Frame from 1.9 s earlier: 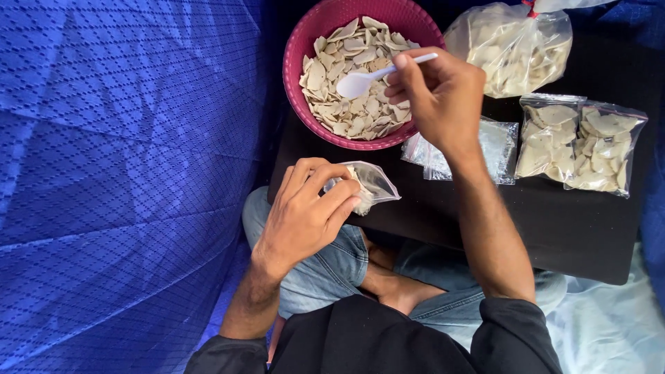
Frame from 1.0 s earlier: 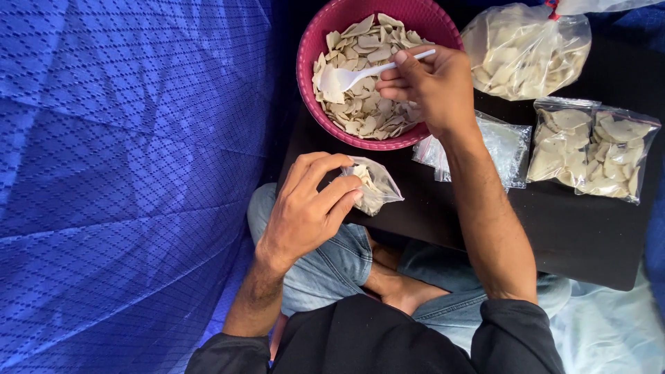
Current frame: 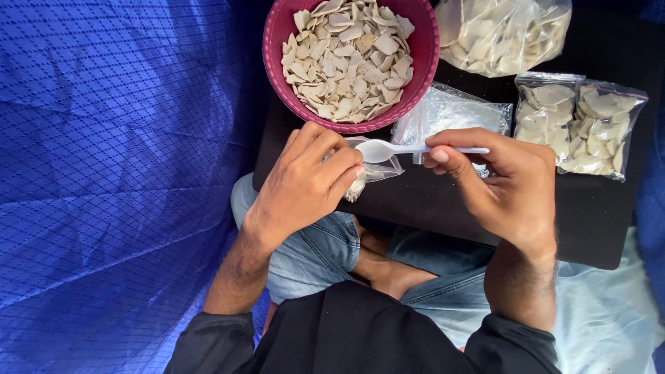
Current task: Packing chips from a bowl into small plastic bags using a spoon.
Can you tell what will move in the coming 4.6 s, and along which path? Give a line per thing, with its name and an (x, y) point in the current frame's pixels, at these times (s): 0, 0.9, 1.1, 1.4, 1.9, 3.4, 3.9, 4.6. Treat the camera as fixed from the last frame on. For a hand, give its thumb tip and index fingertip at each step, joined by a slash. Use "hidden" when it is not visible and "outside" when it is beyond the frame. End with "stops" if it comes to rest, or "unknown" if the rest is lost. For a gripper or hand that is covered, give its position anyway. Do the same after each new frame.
white plastic spoon: (412, 150) (391, 172) (391, 167) (395, 168) (398, 165) (386, 80) (419, 108) (333, 65)
small clear zip bag of chips: (366, 170) (367, 180) (369, 180) (370, 179) (366, 175) (332, 169) (338, 171) (334, 175)
left hand: (357, 166)/(359, 162) (356, 175)/(358, 171) (356, 176)/(358, 172) (356, 178)/(358, 172) (352, 177)/(354, 173) (327, 181)/(330, 173) (331, 180)/(332, 173) (329, 190)/(329, 186)
right hand: (434, 153)/(435, 142) (408, 173)/(407, 165) (407, 168)/(405, 162) (412, 175)/(411, 168) (414, 172)/(415, 163) (430, 58)/(424, 60) (464, 101)/(464, 97) (345, 58)/(346, 61)

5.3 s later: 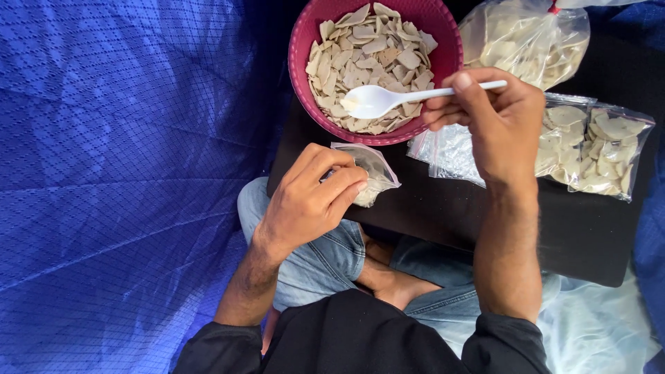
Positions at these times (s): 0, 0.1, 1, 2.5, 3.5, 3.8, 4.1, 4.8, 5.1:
white plastic spoon: (414, 96) (435, 108) (393, 94) (441, 137) (522, 184) (516, 179) (504, 185) (491, 197) (482, 199)
small clear zip bag of chips: (370, 175) (372, 171) (360, 176) (414, 217) (465, 194) (455, 197) (448, 198) (431, 210) (427, 211)
left hand: (361, 181)/(363, 175) (363, 173)/(366, 169) (372, 192)/(361, 187) (387, 207)/(379, 200) (461, 215)/(469, 183) (454, 205)/(456, 184) (456, 210)/(455, 181) (446, 219)/(449, 198) (446, 219)/(445, 204)
right hand: (460, 81)/(450, 79) (487, 95)/(477, 94) (412, 89)/(413, 89) (443, 218)/(438, 171) (469, 204)/(497, 203) (458, 206)/(484, 205) (464, 206)/(485, 208) (451, 217)/(471, 218) (445, 222)/(463, 220)

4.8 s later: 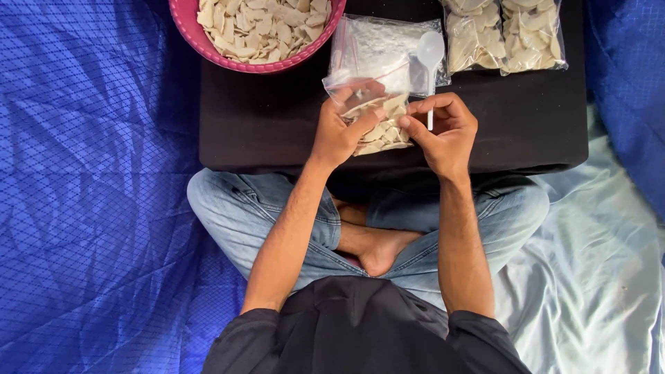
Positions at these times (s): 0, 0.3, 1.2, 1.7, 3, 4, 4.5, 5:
white plastic spoon: (431, 77) (423, 84) (455, 67) (455, 58) (442, 67) (444, 74) (451, 69) (458, 61)
small clear zip bag of chips: (372, 116) (369, 119) (382, 83) (393, 69) (403, 95) (393, 86) (387, 88) (388, 86)
left hand: (386, 117)/(380, 92) (386, 116)/(380, 102) (398, 123)/(373, 72) (398, 114)/(387, 76) (389, 125)/(377, 85) (361, 78)/(373, 66) (372, 104)/(368, 82) (379, 118)/(370, 87)
right hand: (400, 119)/(421, 111) (396, 126)/(414, 117) (414, 110)/(434, 102) (421, 104)/(439, 103) (409, 116)/(431, 111) (425, 106)/(433, 107) (435, 100)/(441, 99) (438, 98)/(444, 95)

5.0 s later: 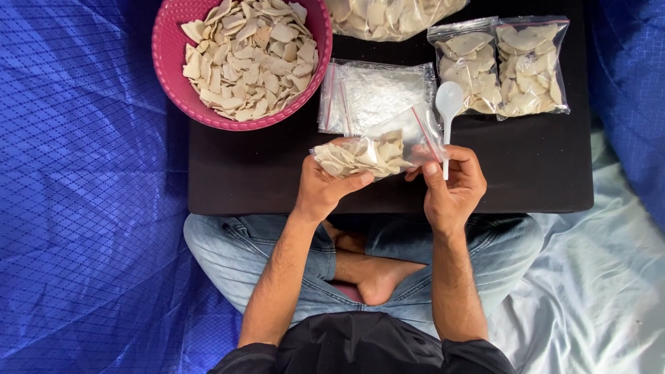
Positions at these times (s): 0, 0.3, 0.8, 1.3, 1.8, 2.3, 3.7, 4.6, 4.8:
white plastic spoon: (448, 126) (440, 126) (439, 123) (508, 159) (473, 143) (432, 150) (445, 162) (418, 159) (438, 159)
left hand: (370, 181)/(360, 149) (366, 173)/(349, 146) (346, 150)/(347, 126) (339, 161)/(342, 134) (350, 167)/(349, 134) (355, 163)/(354, 136) (336, 146)/(365, 125) (320, 141)/(367, 127) (323, 143)/(369, 132)
right hand: (429, 163)/(435, 157) (426, 161)/(426, 161) (447, 162)/(438, 147) (598, 191)/(550, 170) (543, 147)/(508, 144) (485, 147)/(458, 147) (508, 154)/(476, 156) (462, 161)/(442, 158) (489, 158)/(471, 159)

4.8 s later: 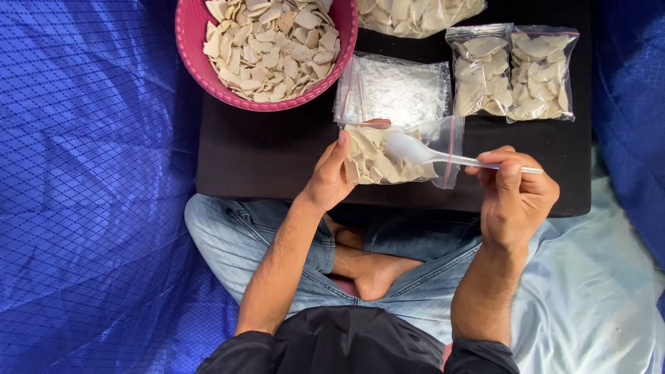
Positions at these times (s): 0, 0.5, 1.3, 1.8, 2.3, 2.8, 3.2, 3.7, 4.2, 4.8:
white plastic spoon: (455, 159) (458, 157) (491, 160) (477, 174) (469, 173) (449, 163) (451, 157) (444, 165) (487, 159) (472, 128)
left hand: (344, 133)/(389, 126) (346, 137)/(386, 124) (350, 141)/(382, 125) (353, 145)/(384, 124) (361, 153)/(384, 125) (367, 162)/(381, 121) (379, 177)/(387, 129) (373, 162)/(387, 124) (376, 174)/(386, 127) (380, 159)/(385, 126)
right hand: (507, 161)/(488, 161) (507, 161)/(488, 160) (558, 162)/(532, 163) (538, 165)/(511, 170) (530, 160)/(502, 166) (504, 154)/(479, 157) (508, 149)/(485, 152) (500, 150)/(475, 157) (566, 155)/(533, 156) (445, 186)/(471, 168)

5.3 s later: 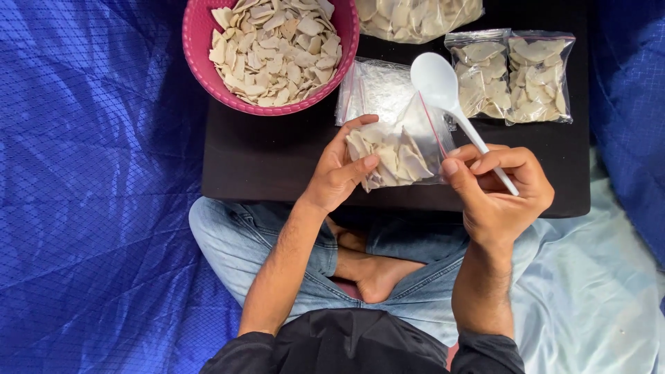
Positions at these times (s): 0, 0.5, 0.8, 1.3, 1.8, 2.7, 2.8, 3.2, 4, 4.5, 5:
white plastic spoon: (461, 119) (436, 108) (482, 90) (432, 100) (431, 109) (437, 113) (435, 112) (478, 94) (324, 99) (289, 27) (294, 56)
small clear zip bag of chips: (399, 149) (418, 134) (379, 147) (374, 146) (382, 157) (379, 161) (379, 161) (366, 149) (313, 162) (255, 160) (258, 161)
left hand: (374, 164)/(374, 119) (422, 183)/(405, 122) (401, 186)/(386, 145) (374, 178)/(367, 137) (378, 188)/(371, 141) (379, 184)/(378, 139) (376, 174)/(378, 141) (360, 157)/(367, 139) (327, 201)/(317, 155) (258, 194)/(249, 154) (259, 187)/(255, 154)
right hand: (453, 165)/(481, 170) (411, 153)/(430, 161) (441, 152)/(467, 147) (391, 163)/(416, 142) (394, 171)/(421, 147) (401, 168)/(422, 153) (399, 169)/(420, 153) (430, 153)/(451, 146) (329, 157)/(338, 159) (307, 12)/(299, 10) (310, 34)/(302, 47)

